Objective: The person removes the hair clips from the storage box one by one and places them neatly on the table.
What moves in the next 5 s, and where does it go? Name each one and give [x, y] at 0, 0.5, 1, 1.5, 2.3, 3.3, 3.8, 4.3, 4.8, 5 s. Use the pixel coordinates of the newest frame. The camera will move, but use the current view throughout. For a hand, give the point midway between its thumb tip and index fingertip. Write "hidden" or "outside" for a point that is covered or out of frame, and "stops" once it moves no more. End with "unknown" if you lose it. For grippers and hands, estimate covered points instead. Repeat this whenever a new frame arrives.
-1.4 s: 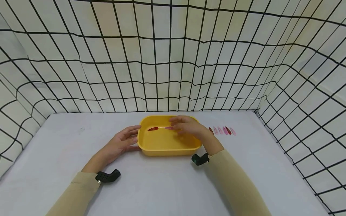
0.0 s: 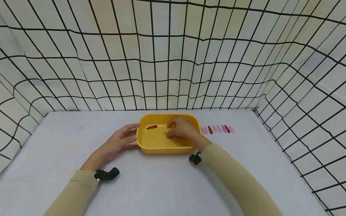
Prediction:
pink hair clip: [167, 133] [167, 132] [168, 126] [178, 121] [192, 118] [213, 112] [224, 116] [235, 120] [237, 127] [236, 128]
right hand: [161, 131] [159, 132] [160, 125] [170, 121] [183, 114] [205, 109] [216, 112] [227, 115] [228, 122] [228, 124]

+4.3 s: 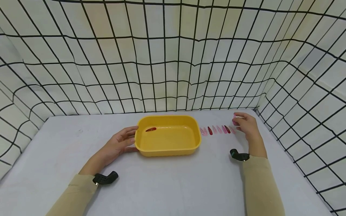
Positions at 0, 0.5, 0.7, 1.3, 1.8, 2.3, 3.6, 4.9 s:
pink hair clip: [235, 121] [237, 128] stops
dark red hair clip: [151, 129] [151, 129] [151, 129] [151, 129] [151, 129] [151, 129] [151, 129] [152, 137]
right hand: [227, 116] [228, 123] [228, 125] [229, 127] [229, 115] [206, 107] [141, 125] [148, 137]

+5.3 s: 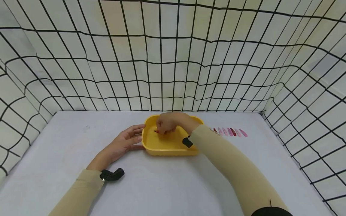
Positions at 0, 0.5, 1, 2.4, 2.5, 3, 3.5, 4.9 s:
dark red hair clip: [157, 131] [170, 122] [198, 115] [202, 116] [202, 116] [204, 117] [203, 118] [204, 133]
yellow plastic storage box: [174, 136] [174, 136] [174, 136] [168, 139] [167, 139] [165, 137] [161, 133] [161, 133]
left hand: [138, 132] [138, 132] [139, 132] [136, 131] [135, 132] [132, 132] [129, 131] [126, 131]
right hand: [155, 134] [163, 122] [191, 114] [195, 111] [195, 111] [198, 112] [197, 114] [196, 129]

